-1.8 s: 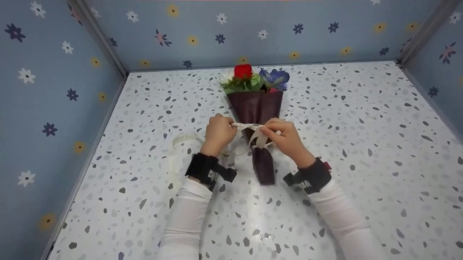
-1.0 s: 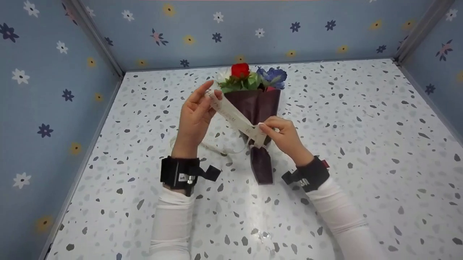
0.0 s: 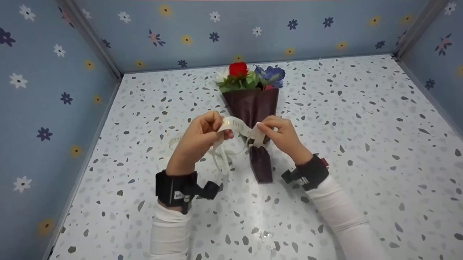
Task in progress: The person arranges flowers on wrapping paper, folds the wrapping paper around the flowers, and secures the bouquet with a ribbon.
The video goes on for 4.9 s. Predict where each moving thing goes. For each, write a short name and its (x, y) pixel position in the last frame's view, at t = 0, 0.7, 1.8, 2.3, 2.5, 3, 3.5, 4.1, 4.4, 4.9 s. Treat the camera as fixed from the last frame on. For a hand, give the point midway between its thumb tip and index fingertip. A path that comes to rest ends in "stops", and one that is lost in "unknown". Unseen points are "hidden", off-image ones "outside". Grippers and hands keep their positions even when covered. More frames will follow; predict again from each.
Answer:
cream printed ribbon: (250, 134) (254, 145) (253, 148) (254, 146) (253, 142) (257, 148) stops
left hand: (213, 128) (263, 162) (277, 154) (279, 151) (272, 147) (250, 127) (253, 133) stops
right hand: (253, 125) (255, 124) (249, 130) (252, 127) (253, 128) (252, 127) (250, 129) (250, 127) (250, 124) (258, 137)

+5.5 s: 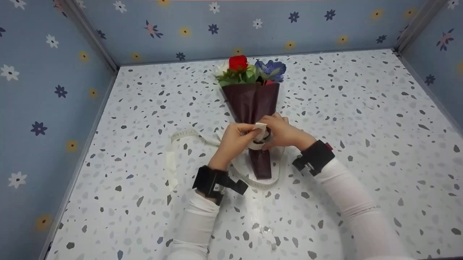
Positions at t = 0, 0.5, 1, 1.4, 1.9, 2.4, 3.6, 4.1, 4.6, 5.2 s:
cream printed ribbon: (257, 143) (259, 136) (260, 135) (262, 133) (261, 133) (260, 132) (260, 132) (261, 130) (261, 126) (262, 126)
flower bouquet in maroon wrapping paper: (252, 100) (252, 100) (252, 100) (252, 100) (252, 100) (252, 100) (252, 100) (253, 98) (251, 93) (251, 91)
left hand: (257, 127) (257, 128) (257, 127) (257, 127) (255, 127) (245, 122) (229, 120) (222, 121) (217, 122) (217, 123)
right hand: (254, 136) (255, 131) (256, 125) (262, 119) (260, 118) (267, 119) (282, 118) (289, 120) (295, 116) (302, 115)

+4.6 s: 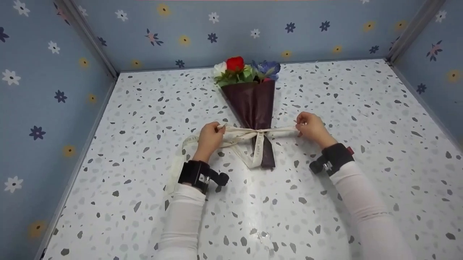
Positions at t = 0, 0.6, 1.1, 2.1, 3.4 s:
left hand: (215, 127) (215, 129) (217, 125) (230, 127) (249, 142)
right hand: (292, 123) (299, 121) (298, 118) (267, 141) (251, 143)

